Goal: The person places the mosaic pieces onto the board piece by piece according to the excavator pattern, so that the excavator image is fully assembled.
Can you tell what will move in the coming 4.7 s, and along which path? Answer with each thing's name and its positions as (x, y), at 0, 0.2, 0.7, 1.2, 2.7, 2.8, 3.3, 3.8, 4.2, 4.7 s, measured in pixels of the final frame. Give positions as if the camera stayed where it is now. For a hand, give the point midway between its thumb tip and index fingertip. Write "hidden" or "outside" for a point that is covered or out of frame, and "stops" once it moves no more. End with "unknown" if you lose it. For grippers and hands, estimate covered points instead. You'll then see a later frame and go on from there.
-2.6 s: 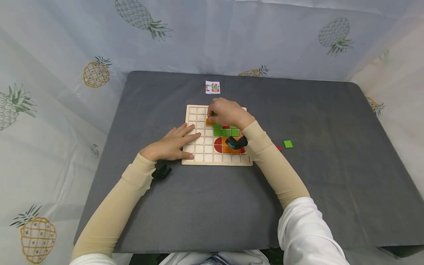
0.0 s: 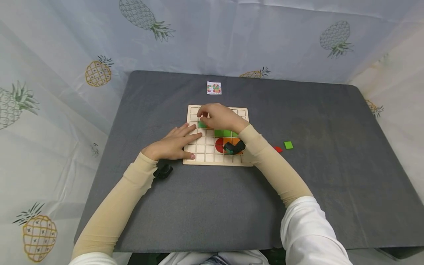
red quarter-circle tile: (278, 149) (278, 149) (278, 149) (278, 149) (264, 120) (253, 113) (216, 101) (194, 113) (192, 122) (193, 126)
right hand: (199, 118) (209, 116) (249, 119) (278, 130) (262, 125) (252, 118) (214, 104) (193, 114) (191, 123) (191, 127)

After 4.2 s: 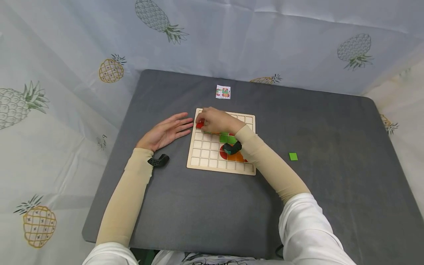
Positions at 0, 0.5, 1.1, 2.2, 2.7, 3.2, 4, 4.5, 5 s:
lime green square tile: (293, 157) (293, 157) (293, 157) (293, 157) (293, 157) (296, 156) (269, 137) (231, 127) (208, 128)
right hand: (198, 126) (198, 130) (205, 122) (275, 142) (293, 149) (296, 155) (268, 139) (229, 130) (208, 131)

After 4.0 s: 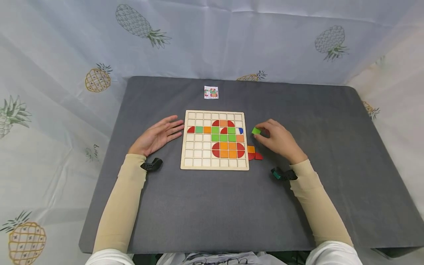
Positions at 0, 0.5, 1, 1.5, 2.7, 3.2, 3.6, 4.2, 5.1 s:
lime green square tile: (256, 131) (218, 125) (197, 127) (188, 135) stops
right hand: (256, 134) (217, 127) (196, 130) (189, 138) (189, 139) (185, 139) (189, 137) (235, 129) (256, 145)

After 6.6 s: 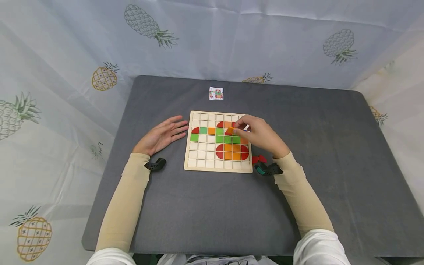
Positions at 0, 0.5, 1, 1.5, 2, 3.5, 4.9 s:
orange square tile: (230, 131) (205, 133) (194, 142) (192, 145) stops
right hand: (235, 131) (207, 132) (196, 140) (194, 144) (195, 144) (266, 139) (262, 160)

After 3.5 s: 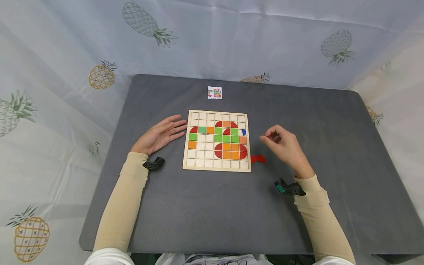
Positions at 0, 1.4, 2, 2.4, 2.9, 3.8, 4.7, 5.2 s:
red quarter-circle tile: (261, 158) (265, 155) (274, 155) (261, 138) (235, 124) (208, 134) (200, 154) (198, 154)
right hand: (264, 139) (261, 160) (269, 161) (259, 140) (233, 127) (210, 134) (200, 152) (199, 153)

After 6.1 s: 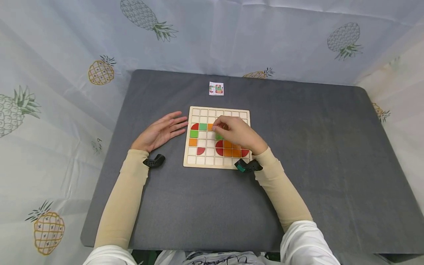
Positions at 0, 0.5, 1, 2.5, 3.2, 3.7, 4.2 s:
red quarter-circle tile: (256, 156) (256, 156) (256, 156) (257, 155) (246, 144) (219, 135) (195, 140)
right hand: (212, 130) (212, 142) (221, 132) (258, 157) (247, 146) (219, 137) (194, 137)

